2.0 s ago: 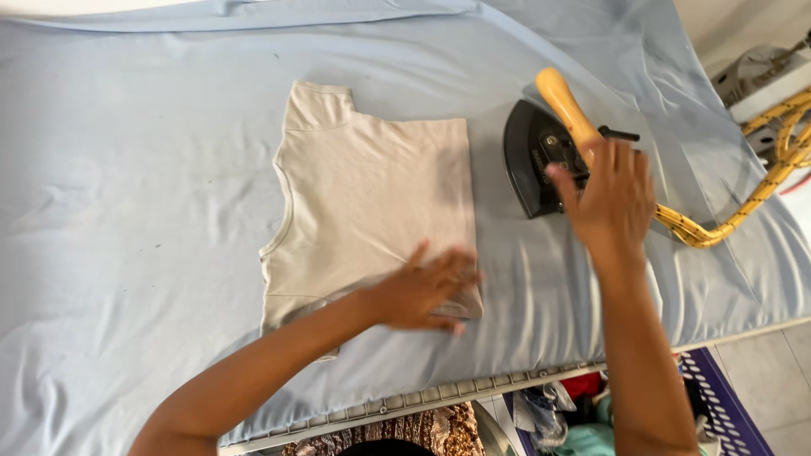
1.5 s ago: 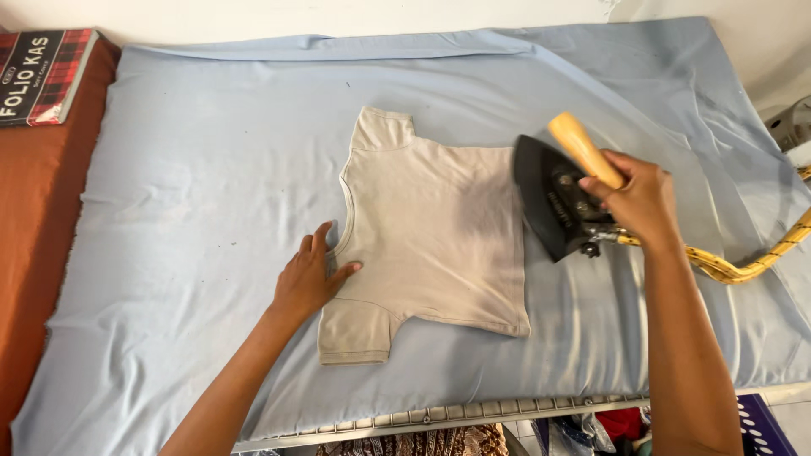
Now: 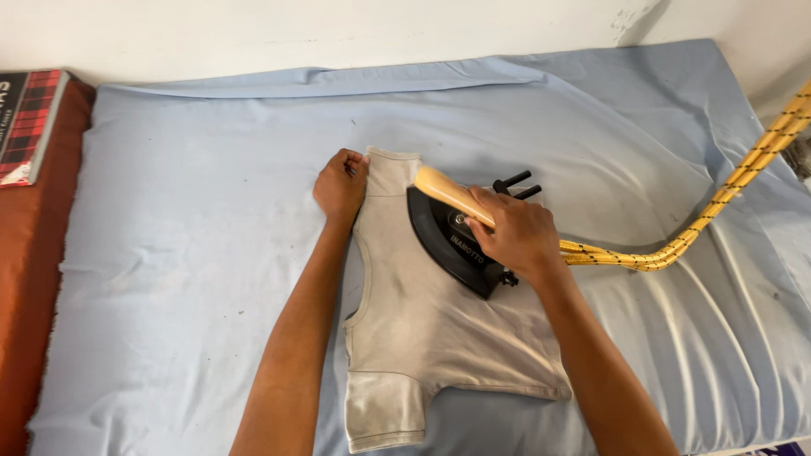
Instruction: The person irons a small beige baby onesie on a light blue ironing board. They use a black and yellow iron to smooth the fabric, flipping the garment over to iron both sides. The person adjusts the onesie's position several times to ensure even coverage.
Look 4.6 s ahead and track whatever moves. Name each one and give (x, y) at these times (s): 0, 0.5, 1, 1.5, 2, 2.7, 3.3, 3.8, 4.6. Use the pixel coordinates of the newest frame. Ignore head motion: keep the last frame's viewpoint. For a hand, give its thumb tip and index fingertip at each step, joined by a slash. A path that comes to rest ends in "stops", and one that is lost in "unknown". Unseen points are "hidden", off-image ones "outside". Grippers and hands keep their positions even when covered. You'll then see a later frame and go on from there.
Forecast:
black iron with yellow handle: (464, 231) (431, 218) (424, 219) (463, 313) (457, 285) (465, 301) (550, 304) (533, 399) (466, 390)
small beige baby shirt: (437, 301) (441, 295) (445, 313) (445, 313) (445, 313) (446, 330) (466, 335) stops
left hand: (366, 159)/(360, 163) (364, 170)/(354, 163) (374, 293)/(352, 250) (366, 357)/(335, 345) (457, 419)/(448, 382) (548, 425)/(559, 415) (393, 403)/(321, 361) (387, 444)/(343, 395) (349, 304)/(321, 280)
right hand: (469, 222)/(472, 191) (425, 186)/(446, 177) (415, 188)/(432, 179) (465, 305)/(453, 266) (457, 269)/(456, 238) (466, 290)/(458, 255) (558, 287)/(575, 266) (556, 397)/(535, 361) (477, 391)/(462, 344)

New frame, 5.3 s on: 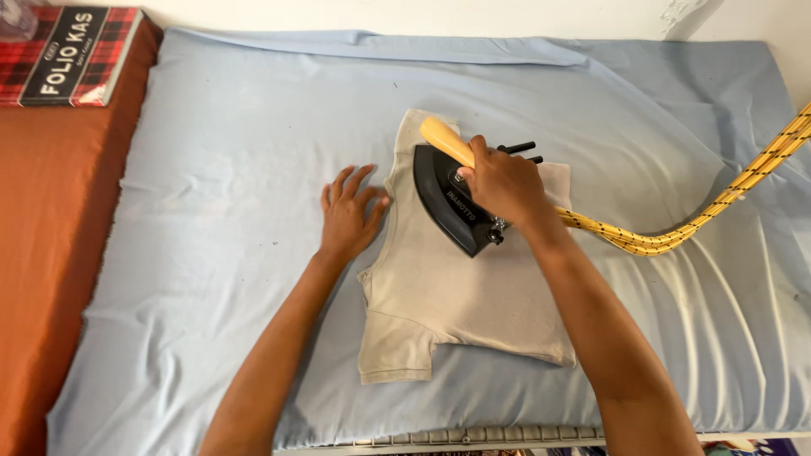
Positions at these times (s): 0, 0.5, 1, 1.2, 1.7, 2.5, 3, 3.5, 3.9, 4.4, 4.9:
black iron with yellow handle: (459, 193) (446, 202) (433, 242) (449, 256) (544, 219) (552, 240) (571, 205) (533, 249) (523, 253) (535, 311) (526, 235)
small beige baby shirt: (456, 263) (456, 263) (456, 263) (456, 263) (456, 263) (470, 249) (463, 242) stops
left hand: (390, 204)/(388, 190) (382, 184)/(379, 158) (380, 181)/(381, 153) (396, 190)/(401, 163) (412, 207)/(423, 190) (554, 170)/(546, 164) (503, 169)/(514, 146) (417, 249)/(419, 225) (529, 391)/(533, 367) (390, 231)/(391, 203) (388, 224)/(397, 205)
right hand: (463, 173)/(478, 156) (452, 182)/(465, 166) (458, 228)/(453, 207) (476, 247)/(471, 219) (573, 206)/(578, 187) (576, 236)/(575, 221) (596, 200)/(605, 179) (561, 242)/(551, 224) (557, 250)/(548, 233) (564, 313)/(543, 293) (543, 224)/(553, 200)

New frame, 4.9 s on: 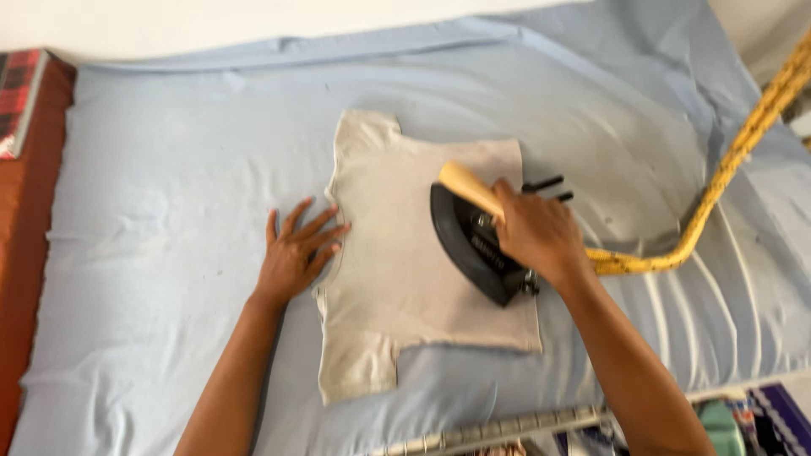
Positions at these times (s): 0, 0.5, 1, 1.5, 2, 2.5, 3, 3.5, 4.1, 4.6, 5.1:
black iron with yellow handle: (482, 238) (441, 253) (412, 222) (394, 200) (435, 298) (405, 304) (457, 286) (512, 214) (540, 307) (547, 203) (495, 194)
left hand: (339, 248)/(345, 226) (343, 260)/(344, 227) (339, 268)/(340, 236) (337, 272)/(335, 233) (330, 297)/(323, 237) (298, 234)/(319, 207) (362, 236)/(357, 199) (363, 235)/(357, 198) (368, 248)/(352, 196) (364, 238)/(344, 188) (362, 237)/(340, 186)
right hand: (497, 224)/(503, 197) (445, 243)/(441, 206) (405, 205)/(406, 172) (394, 181)/(394, 147) (458, 286)/(424, 263) (426, 288)/(408, 266) (482, 262)/(483, 241) (535, 202)/(529, 165) (572, 295)/(562, 264) (573, 191)/(572, 163) (521, 172)/(514, 147)

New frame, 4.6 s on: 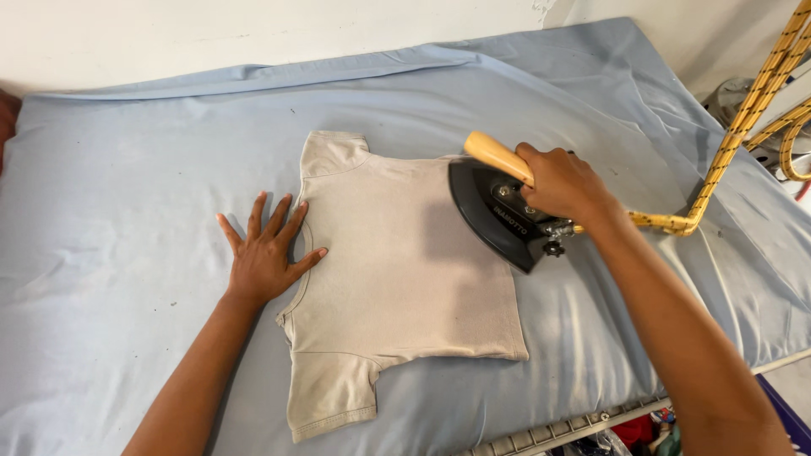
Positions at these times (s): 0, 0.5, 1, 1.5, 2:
black iron with yellow handle: (504, 205) (453, 200) (389, 202) (370, 238) (465, 319)
left hand: (326, 254)/(304, 205) (324, 253)/(300, 203) (321, 257)/(295, 204) (266, 230)/(247, 183) (311, 267)/(307, 222)
right hand: (528, 191)/(523, 165) (476, 176)/(467, 153) (408, 174)/(394, 155) (388, 218)/(361, 204) (494, 303)/(470, 278)

